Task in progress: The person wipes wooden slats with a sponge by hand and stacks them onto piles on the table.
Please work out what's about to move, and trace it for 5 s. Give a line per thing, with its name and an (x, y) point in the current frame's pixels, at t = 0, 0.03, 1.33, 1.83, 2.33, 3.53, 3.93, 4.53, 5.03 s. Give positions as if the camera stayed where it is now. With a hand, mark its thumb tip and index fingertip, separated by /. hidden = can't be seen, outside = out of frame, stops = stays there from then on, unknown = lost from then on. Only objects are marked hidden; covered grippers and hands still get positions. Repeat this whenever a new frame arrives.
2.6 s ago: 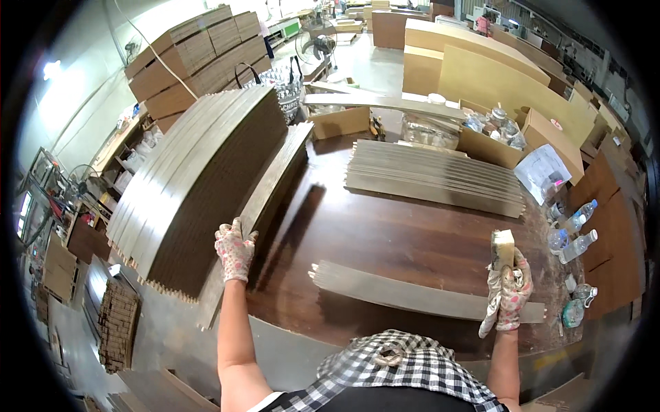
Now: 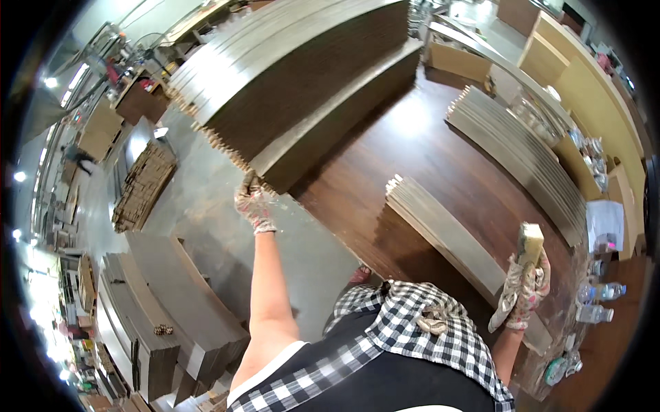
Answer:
yellow sponge: (531, 242) (530, 242) (425, 230) (486, 285) (555, 344) (411, 180) (382, 206) (526, 265) (561, 353)
stained white rag: (508, 295) (506, 296) hidden hidden (526, 377) hidden hidden hidden (533, 364)
left hand: (253, 177)/(250, 171) (252, 178)/(249, 172) (374, 169)/(381, 163) (445, 244)/(456, 243) (474, 278)/(483, 276) (449, 294)/(461, 288) (447, 296)/(464, 286) (443, 214)/(448, 194) (442, 222)/(453, 196)
right hand: (533, 266)/(538, 247) (532, 266)/(537, 248) (426, 252)/(435, 244) (476, 306)/(488, 302) (549, 357)/(555, 350) (433, 194)/(431, 180) (408, 219)/(405, 201) (518, 285)/(527, 279) (557, 359)/(560, 357)

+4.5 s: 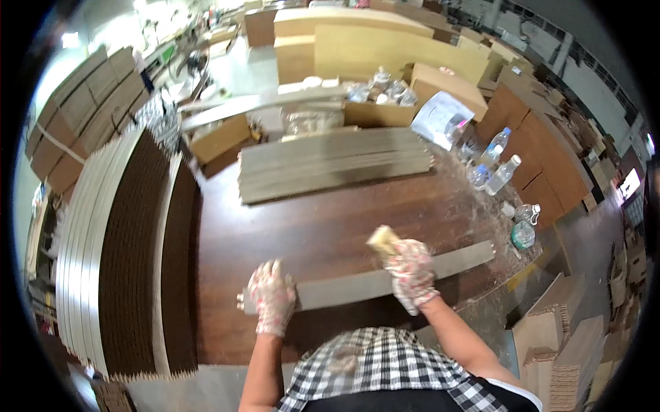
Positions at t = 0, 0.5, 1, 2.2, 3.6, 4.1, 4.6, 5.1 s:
yellow sponge: (384, 241) (509, 224) (494, 229) (493, 218) (332, 270) (441, 215) (236, 288) (254, 322)
stained white rag: hidden (495, 258) (481, 272) (486, 262) (383, 291) (472, 254) (438, 274) (388, 298)
left hand: (286, 278)/(276, 263) (290, 284)/(278, 261) (333, 306)/(340, 278) (333, 304)/(341, 274) (336, 317)/(337, 310) (340, 311)/(340, 300) (344, 299)/(345, 286) (303, 298)/(288, 300)
right hand: (392, 260)/(396, 248) (510, 232)/(513, 227) (496, 245)/(503, 236) (497, 226)/(494, 222) (350, 276)/(342, 264) (454, 220)/(452, 207) (253, 293)/(245, 282) (270, 326)/(261, 313)

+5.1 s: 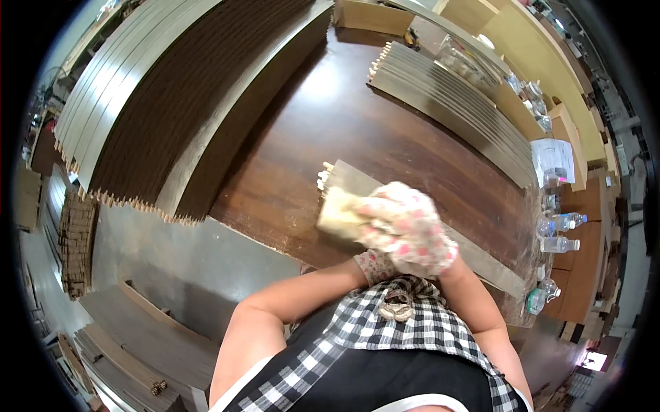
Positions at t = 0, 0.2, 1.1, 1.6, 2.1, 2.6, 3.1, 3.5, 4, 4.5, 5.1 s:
yellow sponge: (341, 212) (450, 206) (464, 201) (453, 199) (460, 197) (396, 178) (379, 173) (426, 231) (482, 274) (524, 294) (408, 181)
stained white rag: (479, 269) (463, 265) (471, 260) (462, 254) (461, 255) (426, 245) (412, 245) (436, 283) (455, 315) (502, 327) (511, 318)
grey wooden slat with dowels: (459, 245) (459, 245) (235, 61) (231, 73) (226, 80) (225, 71) stops
left hand: (391, 218)/(380, 210) (439, 237)/(443, 227) (224, 95)/(202, 86) (227, 102)/(205, 92) (239, 91)/(224, 83) (259, 129)/(256, 114) (251, 173)/(251, 160) (266, 165)/(270, 148) (395, 187)/(409, 175) (425, 233)/(438, 228) (401, 254)/(413, 247)
right hand: (364, 229)/(358, 207) (462, 229)/(463, 208) (474, 234)/(479, 207) (461, 227)/(467, 205) (470, 223)/(473, 200) (410, 198)/(410, 176) (388, 189)/(394, 172) (426, 252)/(432, 243) (474, 287)/(482, 285) (522, 303)/(526, 300) (419, 207)/(420, 196)

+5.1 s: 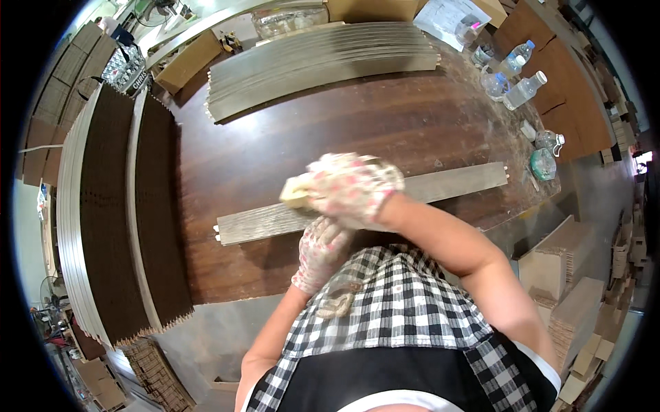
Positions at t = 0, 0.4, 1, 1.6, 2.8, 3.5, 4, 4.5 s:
yellow sponge: (296, 192) (514, 152) (519, 130) (513, 145) (474, 158) (495, 156) (337, 185) (275, 220)
stained white rag: (518, 209) (519, 201) (515, 187) (503, 195) (498, 214) (520, 200) (399, 227) (346, 242)
left hand: (347, 241)/(351, 231) (347, 229)/(352, 221) (367, 215)/(372, 200) (353, 230)/(363, 192) (357, 235)/(371, 198) (377, 237)/(378, 206) (375, 258)/(384, 244) (382, 248)/(388, 235)
right hand: (321, 204)/(319, 191) (513, 158)/(518, 149) (522, 144)/(524, 137) (514, 163)/(520, 155) (490, 170)/(487, 156) (505, 161)/(507, 155) (359, 194)/(356, 179) (308, 224)/(287, 214)

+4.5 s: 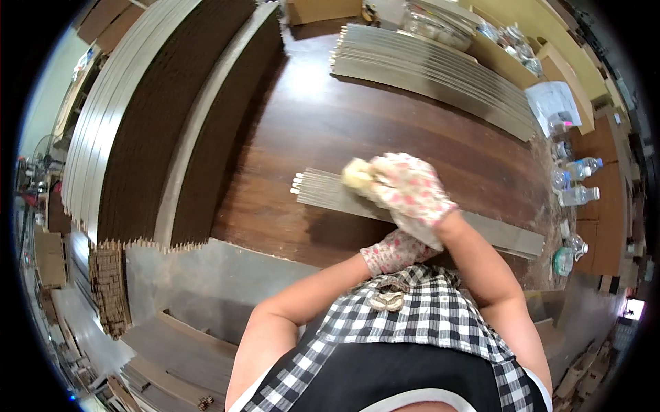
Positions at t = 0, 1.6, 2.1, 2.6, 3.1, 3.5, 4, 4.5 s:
yellow sponge: (359, 176) (441, 232) (450, 236) (462, 242) (442, 238) (323, 220) (477, 240) (467, 191)
stained white rag: (412, 227) hidden hidden hidden hidden hidden (461, 285) hidden
left hand: (428, 251)/(436, 243) (397, 226)/(403, 219) (383, 202)/(392, 193) (384, 202)/(395, 193) (375, 268)/(384, 264) (341, 276)/(347, 268) (353, 268)/(362, 262) (375, 195)/(378, 185)
right hand: (387, 196)/(373, 177) (448, 251)/(453, 245) (462, 254)/(465, 253) (462, 262)/(468, 259) (432, 259)/(442, 253) (336, 244)/(338, 230) (466, 252)/(477, 249) (471, 210)/(475, 205)

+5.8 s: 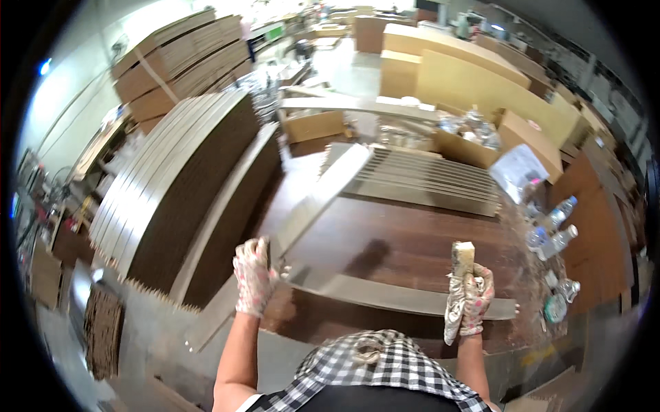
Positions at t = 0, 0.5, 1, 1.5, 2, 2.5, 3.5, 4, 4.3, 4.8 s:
yellow sponge: (463, 256) (425, 252) (421, 258) (433, 252) (416, 256) (391, 267) (316, 297) (512, 328) (461, 281) (547, 294)
stained white rag: (454, 307) (427, 302) (425, 302) (436, 301) (425, 308) (408, 313) (473, 353) (495, 365) (452, 335) (526, 333)
grey wooden slat with dowels: (285, 235) (220, 204) (214, 216) (216, 224) (205, 220) stops
left hand: (279, 264)/(266, 240) (227, 216)/(212, 205) (226, 216)/(214, 213) (229, 210)/(221, 202) (177, 306)/(174, 301) (181, 314)/(178, 313) (240, 291)/(236, 281) (316, 284)/(323, 277) (357, 285)/(364, 276) (369, 311)/(380, 292)
right hand: (468, 274)/(471, 267) (433, 266)/(436, 261) (429, 271)/(430, 265) (440, 265)/(442, 258) (425, 270)/(425, 263) (405, 279)/(405, 271) (331, 314)/(328, 302) (511, 337)/(521, 330) (471, 300)/(471, 291) (544, 302)/(550, 296)

